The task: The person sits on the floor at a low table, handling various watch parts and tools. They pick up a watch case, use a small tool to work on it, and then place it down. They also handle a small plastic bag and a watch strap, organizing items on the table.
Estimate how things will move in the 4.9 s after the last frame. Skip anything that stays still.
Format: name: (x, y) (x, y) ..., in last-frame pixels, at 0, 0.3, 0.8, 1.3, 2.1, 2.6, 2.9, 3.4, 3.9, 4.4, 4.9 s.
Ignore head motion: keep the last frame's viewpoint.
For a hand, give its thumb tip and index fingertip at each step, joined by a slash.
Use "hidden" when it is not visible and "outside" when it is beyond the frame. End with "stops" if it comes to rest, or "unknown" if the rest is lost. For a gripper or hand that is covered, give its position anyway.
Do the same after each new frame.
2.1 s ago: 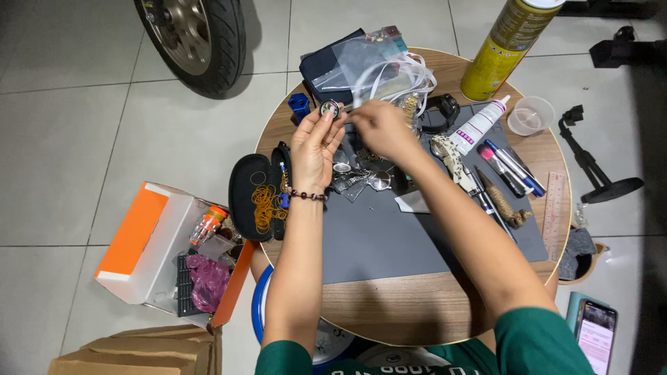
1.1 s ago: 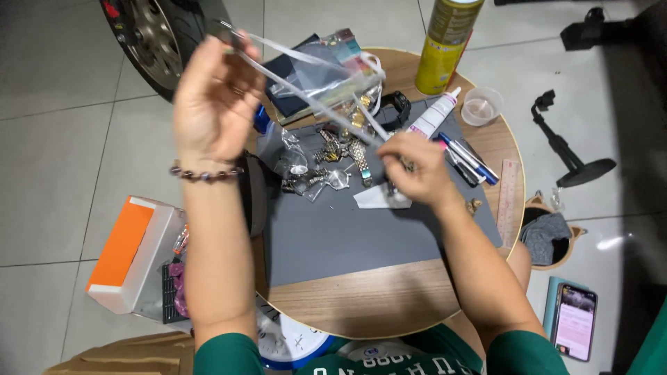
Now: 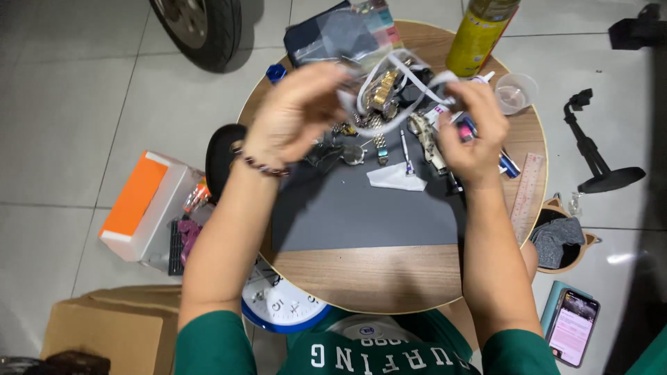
round dark-rimmed watch case: (349, 73) (296, 106) (233, 146) (237, 189) (269, 184) (320, 154) (371, 105) (328, 108) (345, 119) (354, 109) (358, 109)
white elastic cord: (398, 92) (386, 107) (411, 21) (376, 41) (397, 49) stops
brown leather watch strap: hidden hidden hidden hidden (371, 75) (375, 85) (390, 95) (364, 107) (379, 108) (381, 111) (374, 118)
left hand: (342, 78)/(348, 79) (378, 98)/(382, 97) (230, 153)/(235, 146) (233, 197)/(232, 184) (264, 189)/(264, 182) (314, 157)/(318, 149) (365, 110)/(366, 104) (320, 109)/(333, 104) (338, 115)/(346, 109) (349, 113)/(351, 111) (355, 110)/(354, 112)
right hand: (438, 119)/(448, 85) (399, 135)/(399, 133) (477, 1)/outside (387, 52)/(394, 55) (372, 69)/(370, 53) (383, 83)/(386, 60) (399, 103)/(417, 86) (383, 131)/(373, 134) (377, 129)/(377, 127) (382, 124)/(387, 103) (374, 125)/(373, 112)

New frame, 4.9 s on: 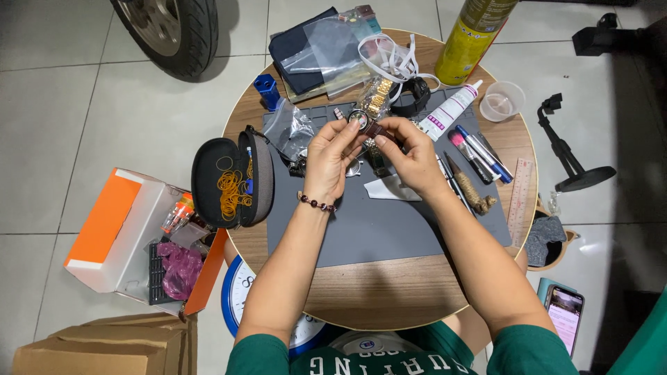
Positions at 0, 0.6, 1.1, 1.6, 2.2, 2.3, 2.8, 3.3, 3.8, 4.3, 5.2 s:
round dark-rimmed watch case: (359, 121) (358, 121) (270, 101) (275, 99) hidden hidden hidden hidden hidden hidden (355, 124)
brown leather watch strap: (376, 129) (375, 129) (442, 94) (441, 83) (381, 126) (381, 124) (376, 128) (378, 130) (395, 128) (388, 129) (377, 132)
left hand: (356, 122)/(354, 124) (356, 122)/(354, 124) (270, 103)/(269, 105) (269, 102)/(275, 100) (366, 135)/(370, 122) (368, 135)/(370, 123) (362, 131)/(364, 129) (360, 130)/(364, 131) (356, 130)/(360, 133) (343, 124)/(353, 115) (353, 128)/(353, 119)
right hand: (376, 136)/(375, 123) (374, 137)/(374, 123) (440, 102)/(445, 92) (435, 95)/(441, 81) (385, 134)/(387, 111) (385, 134)/(386, 112) (377, 135)/(375, 117) (377, 136)/(375, 116) (400, 121)/(395, 110) (374, 149)/(369, 150) (380, 139)/(377, 124)

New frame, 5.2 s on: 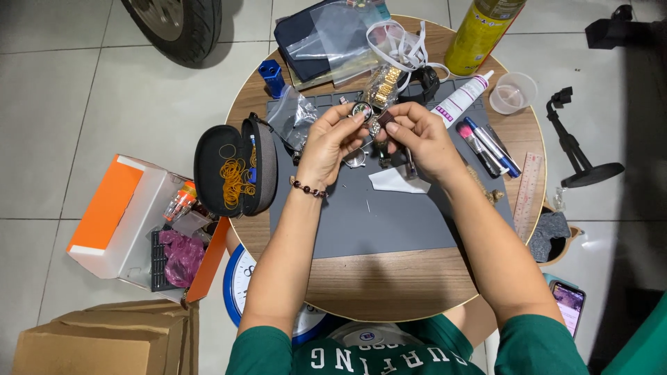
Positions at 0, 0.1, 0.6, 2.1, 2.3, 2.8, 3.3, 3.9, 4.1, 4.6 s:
round dark-rimmed watch case: (362, 111) (362, 110) (365, 114) (284, 92) (292, 91) (288, 96) (295, 91) (298, 94) (319, 106) (363, 123)
brown leather watch strap: (385, 121) (383, 121) (382, 122) (460, 79) (442, 88) (402, 104) (384, 120) (385, 116) (395, 108) (390, 114)
left hand: (360, 116)/(359, 106) (362, 116)/(360, 106) (366, 118)/(362, 108) (279, 94)/(281, 90) (289, 96)/(288, 86) (282, 97)/(281, 86) (303, 104)/(293, 84) (306, 103)/(293, 81) (324, 112)/(314, 90) (366, 132)/(368, 115)
right hand: (388, 128)/(385, 113) (385, 129)/(381, 114) (383, 129)/(378, 116) (464, 84)/(464, 75) (443, 94)/(442, 83) (414, 113)/(412, 103) (388, 131)/(386, 112) (390, 127)/(388, 109) (398, 117)/(398, 100) (403, 118)/(392, 113)

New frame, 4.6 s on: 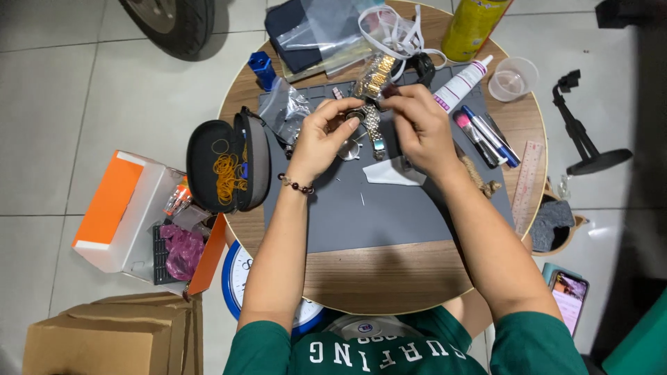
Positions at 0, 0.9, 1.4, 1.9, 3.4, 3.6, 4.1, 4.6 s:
round dark-rimmed watch case: (354, 112) (366, 119) (367, 116) (366, 116) (318, 102) (327, 107) stops
brown leather watch strap: (380, 103) (380, 106) (379, 108) (377, 107) (400, 84) (401, 85) (414, 83) (461, 65)
gold watch in small plastic bag: (377, 75) (377, 75) (377, 75) (377, 75) (377, 75) (377, 75) (382, 63) (350, 58)
left hand: (357, 122)/(359, 104) (366, 124)/(369, 110) (368, 119)/(368, 101) (361, 119)/(361, 101) (314, 94)/(320, 92) (314, 97)/(325, 102) (382, 84)/(379, 63) (337, 55)/(336, 55)
right hand: (394, 107)/(383, 102) (380, 120)/(380, 118) (379, 115)/(378, 115) (376, 114)/(375, 122) (405, 94)/(401, 99) (404, 95)/(401, 99) (426, 92)/(423, 92) (457, 78)/(454, 80)

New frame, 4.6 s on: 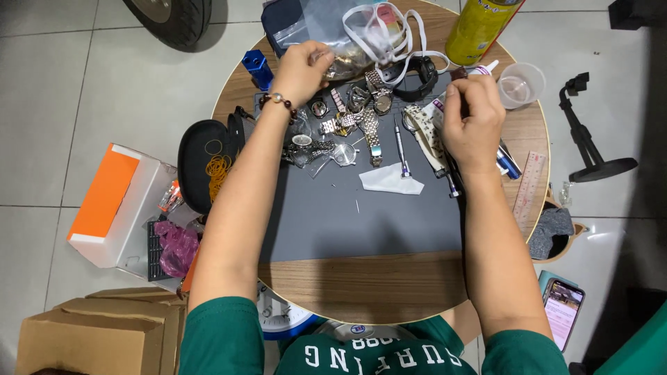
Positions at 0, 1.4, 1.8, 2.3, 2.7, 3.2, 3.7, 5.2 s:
brown leather watch strap: (460, 74) (448, 79) (448, 78) (447, 78) (448, 78) (449, 79) (454, 75) (369, 123)
gold watch in small plastic bag: (346, 59) (329, 89) stops
small metal-band wristwatch: hidden (374, 30) (362, 47) (350, 64) hidden hidden hidden hidden
left hand: (332, 56)/(332, 55) (358, 27)/(355, 38) (356, 52)/(349, 57) (331, 83)/(352, 79) (348, 106)/(369, 97) (357, 98)/(376, 99) (362, 101)/(366, 101) (307, 167)/(317, 149)
right hand: (455, 87)/(452, 89) (441, 93)/(443, 96) (442, 93)/(442, 96) (441, 94)/(441, 96) (442, 93)/(442, 96) (443, 93)/(443, 94) (450, 91)/(447, 90) (352, 217)/(351, 206)

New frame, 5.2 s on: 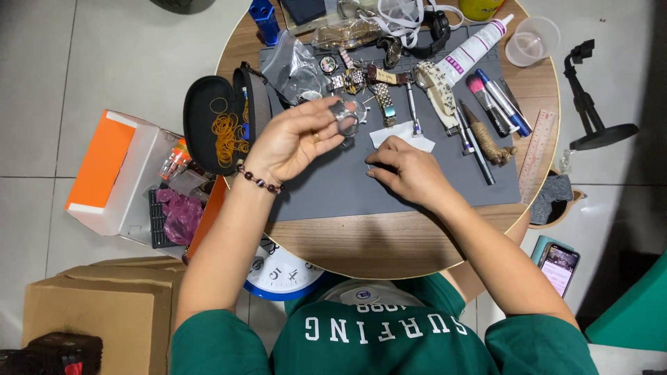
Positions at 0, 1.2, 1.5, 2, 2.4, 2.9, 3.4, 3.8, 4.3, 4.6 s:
silver watch case: (344, 118) (365, 140) (366, 140) (378, 124) (386, 145) (384, 139) (386, 137) (381, 137) (307, 95) (310, 89)
thin metal spring bar: hidden hidden hidden (422, 123) (417, 121) (406, 131) (405, 127) (404, 129) (385, 156) (374, 172)
left hand: (328, 117)/(337, 100) (347, 139)/(347, 129) (357, 133)/(358, 127) (383, 107)/(393, 94) (394, 130)/(398, 115) (402, 138)/(407, 133) (398, 139)/(401, 123) (397, 139)/(398, 125) (305, 72)/(299, 67) (311, 75)/(307, 68)
right hand: (370, 172)/(368, 162) (373, 174)/(374, 167) (374, 176)/(376, 173) (423, 127)/(430, 116) (425, 125)/(430, 118) (418, 123)/(420, 118) (414, 126)/(419, 117) (410, 129)/(412, 121) (370, 169)/(369, 169) (377, 89)/(381, 71)

